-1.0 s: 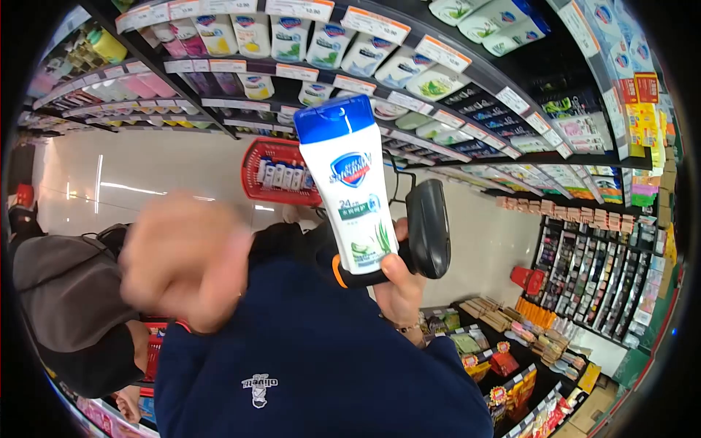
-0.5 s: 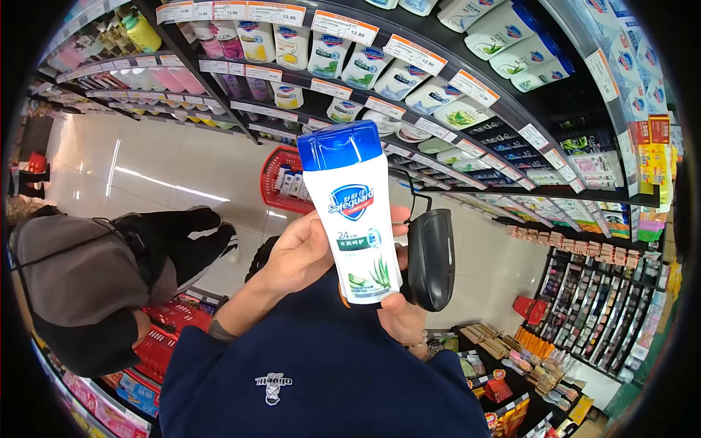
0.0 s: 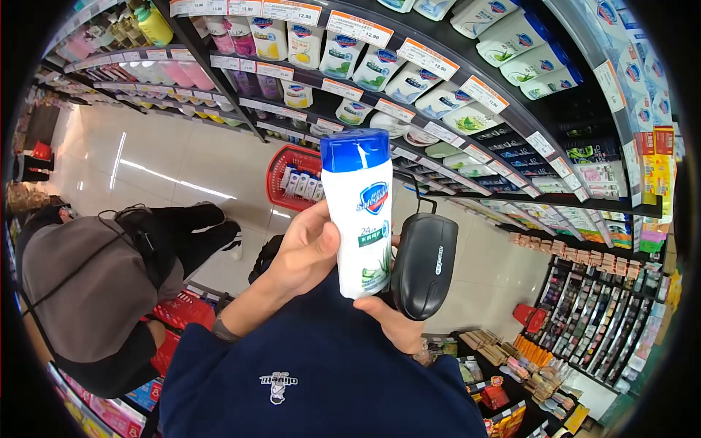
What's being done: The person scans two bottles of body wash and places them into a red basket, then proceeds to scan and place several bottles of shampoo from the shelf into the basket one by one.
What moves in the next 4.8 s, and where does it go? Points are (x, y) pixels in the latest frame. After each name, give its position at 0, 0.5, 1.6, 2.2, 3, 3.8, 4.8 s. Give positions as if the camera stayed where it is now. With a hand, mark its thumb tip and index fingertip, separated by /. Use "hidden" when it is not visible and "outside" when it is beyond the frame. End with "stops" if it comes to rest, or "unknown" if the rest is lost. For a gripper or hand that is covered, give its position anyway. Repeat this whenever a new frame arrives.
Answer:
white body wash bottle with blue cap: (359, 214) (340, 224) (366, 255) (346, 244) (321, 216) (293, 208) (329, 191)
black handheld barcode scanner: (424, 266) (433, 284) (444, 293) (436, 273) (370, 291) (366, 250) (363, 252)
left hand: (328, 235)/(369, 195) (310, 244)/(362, 182) (334, 224)/(381, 227) (355, 266)/(352, 223) (287, 203)/(331, 202) (291, 195)/(301, 206) (333, 193)/(326, 188)
right hand: (353, 299)/(390, 240) (359, 305)/(389, 254) (385, 301)/(401, 293) (396, 299)/(410, 260) (356, 324)/(360, 308) (362, 258)/(372, 257) (368, 251)/(366, 246)

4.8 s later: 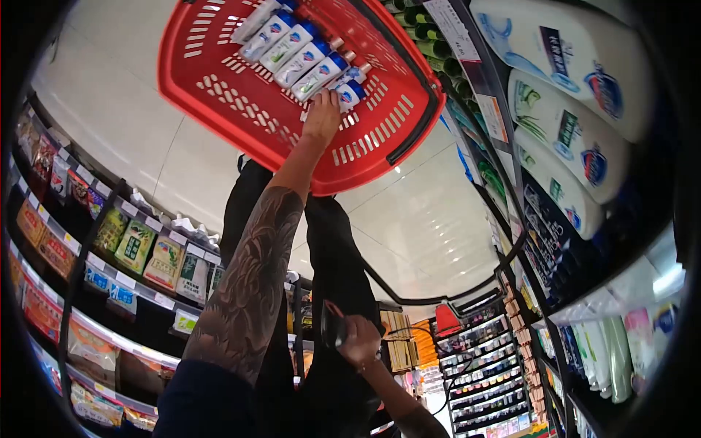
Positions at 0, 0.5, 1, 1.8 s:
white body wash bottle with blue cap: (337, 102) (341, 86) (335, 97) (335, 97)
black handheld barcode scanner: (332, 326) (334, 323) (331, 347) (378, 405)
left hand: (342, 110)/(332, 90) (334, 108)/(343, 90) (373, 242)/(377, 226) (462, 306)/(442, 275)
right hand: (343, 328)/(346, 318) (347, 324)/(347, 317) (332, 354)/(338, 337) (362, 417)/(376, 408)

